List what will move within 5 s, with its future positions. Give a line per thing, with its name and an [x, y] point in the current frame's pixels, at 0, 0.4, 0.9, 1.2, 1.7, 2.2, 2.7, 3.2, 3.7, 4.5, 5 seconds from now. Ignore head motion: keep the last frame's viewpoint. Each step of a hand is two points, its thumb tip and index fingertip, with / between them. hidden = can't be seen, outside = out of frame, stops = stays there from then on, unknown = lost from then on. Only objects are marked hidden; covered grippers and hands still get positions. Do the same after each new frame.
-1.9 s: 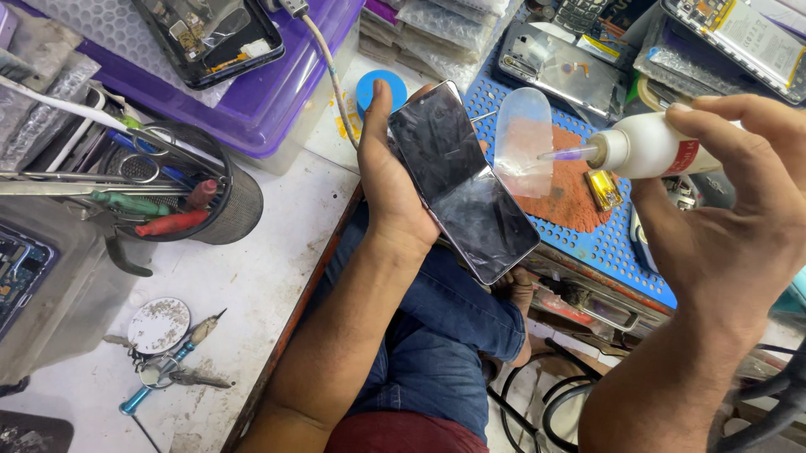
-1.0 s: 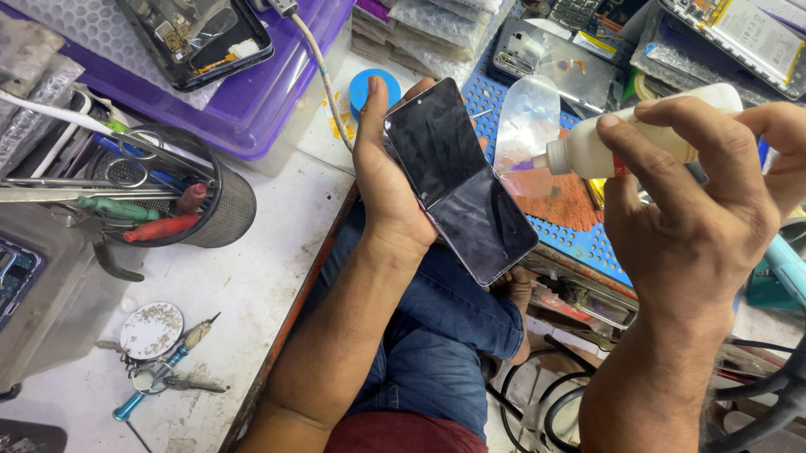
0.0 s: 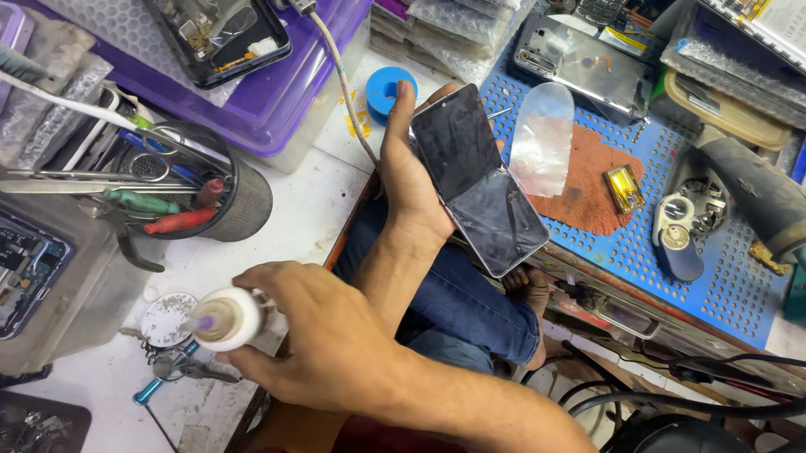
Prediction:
foldable phone with cracked black screen: [477, 182] [486, 188] [488, 190] [487, 194] [498, 202] [499, 202] stops
white squeeze bottle with purple nozzle: [239, 315] [235, 311] [253, 269] [251, 302] stops
translucent plastic pry sheet: [543, 141] [556, 149] [572, 148] [565, 158] [554, 186] [576, 174] [594, 168] [602, 175] [608, 182] [609, 199] [614, 202]
left hand: [398, 83]/[454, 88] [413, 89]/[468, 94] [418, 80]/[475, 85] [416, 90]/[474, 95] [440, 92]/[498, 101] [438, 90]/[501, 98] [456, 89]/[511, 98] [456, 86]/[514, 97] [456, 88]/[515, 100] [459, 84]/[513, 100] [465, 83]/[514, 103]
right hand: [224, 352]/[250, 280] [236, 344]/[253, 275] [247, 304]/[259, 231] [299, 370]/[319, 284] [582, 191]/[605, 160] [616, 197]/[630, 167] [559, 204]/[563, 184] [549, 212]/[559, 199] [550, 216]/[559, 205] [548, 222]/[558, 213] [549, 224]/[559, 218]

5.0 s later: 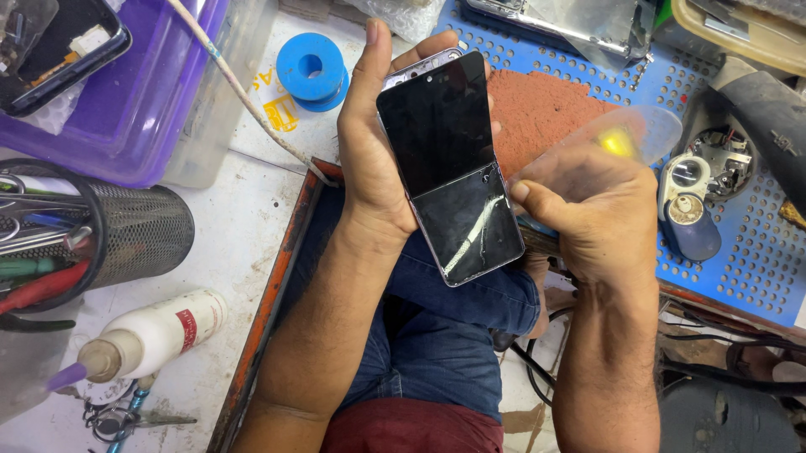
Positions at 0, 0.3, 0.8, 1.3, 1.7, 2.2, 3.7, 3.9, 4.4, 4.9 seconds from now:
translucent plastic pry sheet: [594, 156] [598, 160] [600, 173] [598, 162] [594, 162] [591, 167] [586, 180] [588, 169] [580, 179] [579, 165]
left hand: [369, 22]/[451, 39] [365, 18]/[448, 36] [363, 22]/[447, 36] [360, 30]/[444, 33] [369, 27]/[454, 38] [382, 24]/[470, 46] [390, 24]/[477, 47] [392, 26]/[475, 50] [395, 27]/[479, 56] [389, 25]/[475, 48]

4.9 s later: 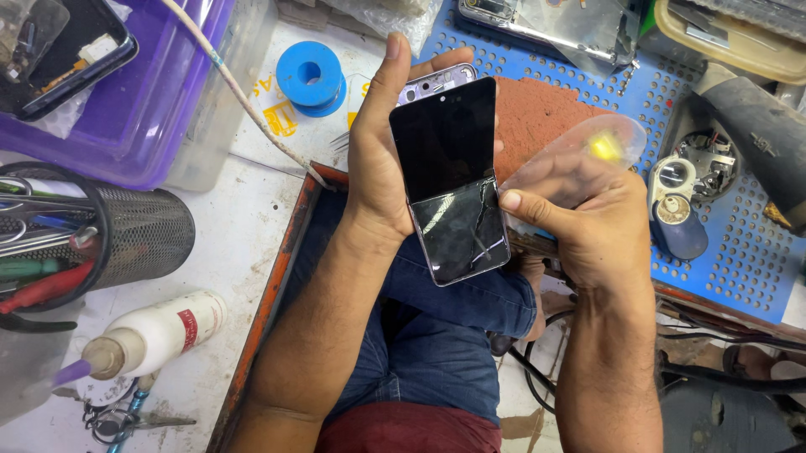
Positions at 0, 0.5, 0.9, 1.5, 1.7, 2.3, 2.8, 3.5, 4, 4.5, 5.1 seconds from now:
translucent plastic pry sheet: [573, 167] [569, 177] [565, 179] [570, 183] [569, 179] [566, 180] [568, 177] [570, 175] [569, 172] [564, 165] [557, 145]
left hand: [388, 32]/[471, 54] [389, 31]/[477, 59] [390, 31]/[480, 64] [392, 30]/[480, 59] [391, 28]/[480, 57] [377, 34]/[465, 46] [371, 37]/[463, 43] [365, 33]/[459, 39] [362, 38]/[455, 39] [356, 37]/[455, 39] [334, 52]/[431, 34]
right hand: [509, 200]/[525, 178] [511, 210]/[524, 192] [509, 219]/[520, 202] [509, 219]/[520, 207] [507, 214]/[517, 201] [507, 221]/[517, 201] [513, 207]/[517, 195] [515, 199]/[522, 190] [517, 192]/[531, 182] [510, 202]/[524, 170] [522, 187]/[536, 151]

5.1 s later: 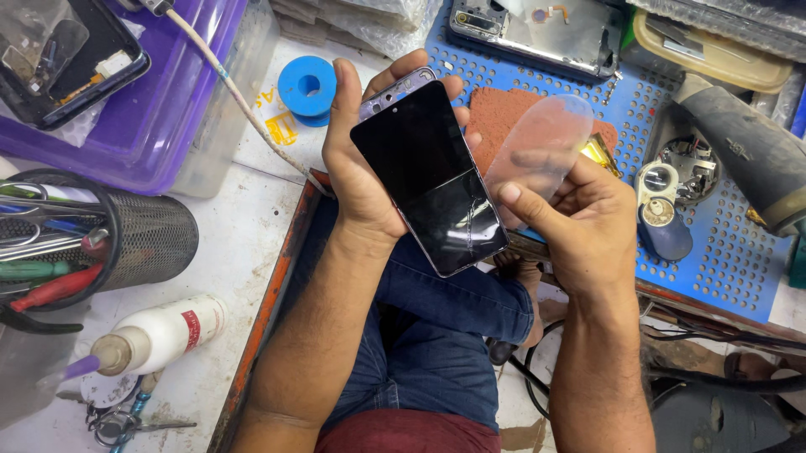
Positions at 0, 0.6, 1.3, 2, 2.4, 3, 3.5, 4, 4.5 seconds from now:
foldable phone with cracked black screen: [435, 180] [406, 163] [383, 170] [397, 187] [385, 188] [375, 189] [371, 208] [401, 218] [411, 234]
white squeeze bottle with purple nozzle: [167, 332] [167, 332] [472, 161] [625, 62] [603, 67] [590, 60] [614, 40] [188, 404] [208, 356]
translucent plastic pry sheet: [539, 156] [495, 98] [448, 67] [453, 105] [435, 102] [425, 100] [418, 116] [452, 134] [470, 159]
left hand: [330, 74]/[419, 56] [266, 89]/[341, 53] [262, 134]/[314, 90] [262, 148]/[328, 106] [244, 152]/[297, 113] [233, 159]/[285, 114] [230, 183]/[282, 131] [271, 187]/[317, 140] [289, 194]/[339, 151]
right hand: [508, 195]/[520, 162] [393, 277]/[472, 207] [437, 232]/[450, 163] [629, 91]/[557, 81] [614, 92]/[543, 89] [633, 87]/[540, 80] [550, 107]/[582, 12] [183, 437]/[170, 374] [191, 399]/[187, 333]

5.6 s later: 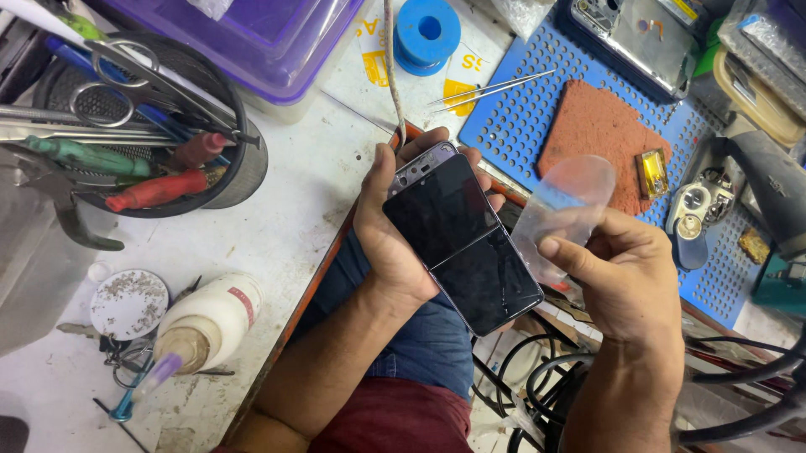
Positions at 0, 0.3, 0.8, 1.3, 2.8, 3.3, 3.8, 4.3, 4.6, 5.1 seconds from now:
translucent plastic pry sheet: [563, 216] [565, 222] [570, 233] [574, 233] [584, 239] [588, 243] [587, 246] [579, 236] [570, 234] [565, 235]
left hand: [371, 148]/[441, 132] [381, 148]/[448, 137] [387, 148]/[454, 137] [385, 147]/[452, 135] [385, 149]/[453, 134] [388, 146]/[457, 134] [388, 144]/[457, 131] [390, 144]/[457, 134] [393, 147]/[460, 137] [397, 152]/[467, 140]
right hand: [549, 248]/[553, 222] [546, 263]/[550, 238] [536, 258]/[539, 244] [538, 253]/[543, 242] [546, 250]/[551, 241] [538, 264]/[548, 254] [539, 254]/[547, 242] [535, 264]/[541, 252] [532, 267]/[539, 249] [530, 266]/[540, 237]

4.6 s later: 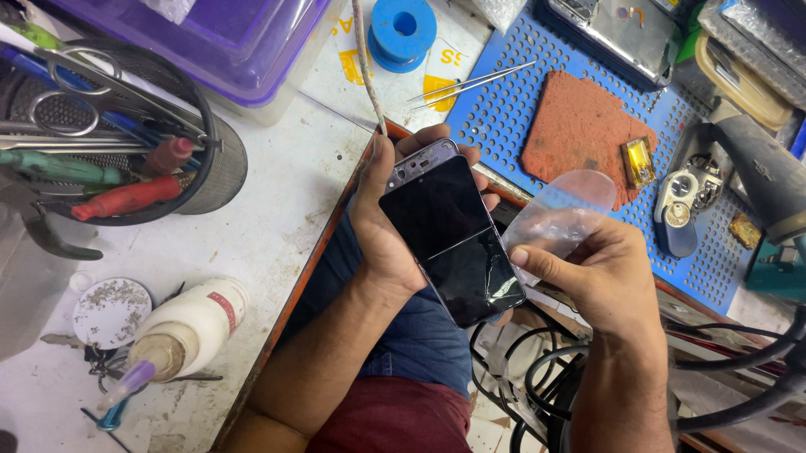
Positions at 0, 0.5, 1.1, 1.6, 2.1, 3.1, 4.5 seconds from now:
foldable phone with cracked black screen: [452, 235] [455, 238] [457, 238] [459, 239] [460, 243] [464, 249] [508, 344]
translucent plastic pry sheet: [558, 223] [553, 224] [551, 220] [552, 223] [554, 227] [555, 249] [578, 353]
left hand: [372, 142]/[440, 129] [376, 147]/[447, 132] [376, 147]/[448, 131] [380, 152]/[452, 136] [381, 163]/[454, 142] [406, 177]/[478, 168] [488, 428]/[552, 329]
right hand: [520, 258]/[528, 239] [518, 257]/[527, 227] [523, 252]/[531, 230] [525, 249]/[534, 233] [527, 253]/[538, 235] [519, 270]/[526, 258] [539, 328]/[542, 310]

